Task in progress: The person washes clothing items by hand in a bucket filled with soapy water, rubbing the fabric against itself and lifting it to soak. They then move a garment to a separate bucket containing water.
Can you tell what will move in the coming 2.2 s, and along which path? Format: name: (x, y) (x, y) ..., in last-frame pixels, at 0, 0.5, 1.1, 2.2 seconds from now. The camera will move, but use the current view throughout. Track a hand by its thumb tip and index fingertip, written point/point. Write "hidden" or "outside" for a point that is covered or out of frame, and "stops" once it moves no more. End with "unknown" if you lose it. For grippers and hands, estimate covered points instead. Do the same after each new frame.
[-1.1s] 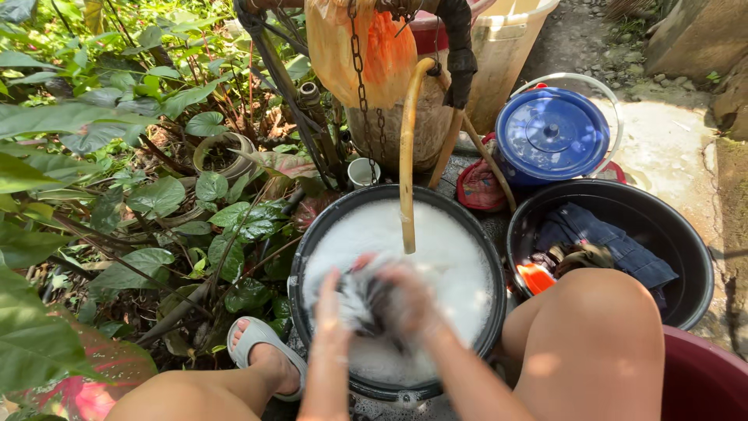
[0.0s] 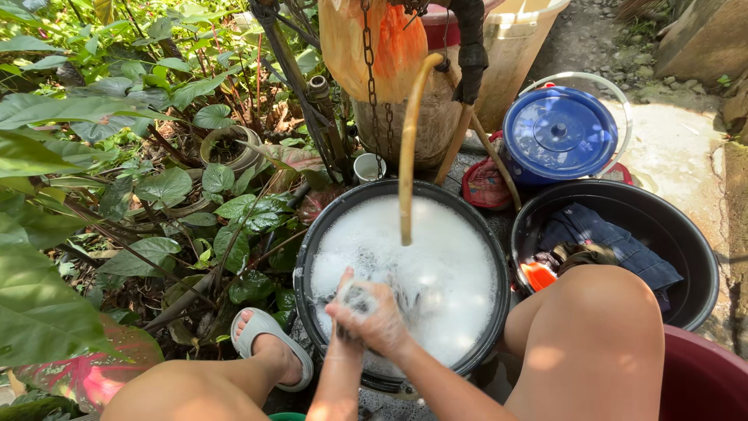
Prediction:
dark soapy garment: (356, 308) (370, 284) (357, 310) (368, 285)
left hand: (346, 268)/(363, 287) (319, 253)/(349, 251) (352, 272)/(364, 278) (321, 255)/(339, 252)
right hand: (343, 298)/(349, 301) (377, 266)/(398, 247) (350, 308)/(347, 290) (382, 285)/(371, 263)

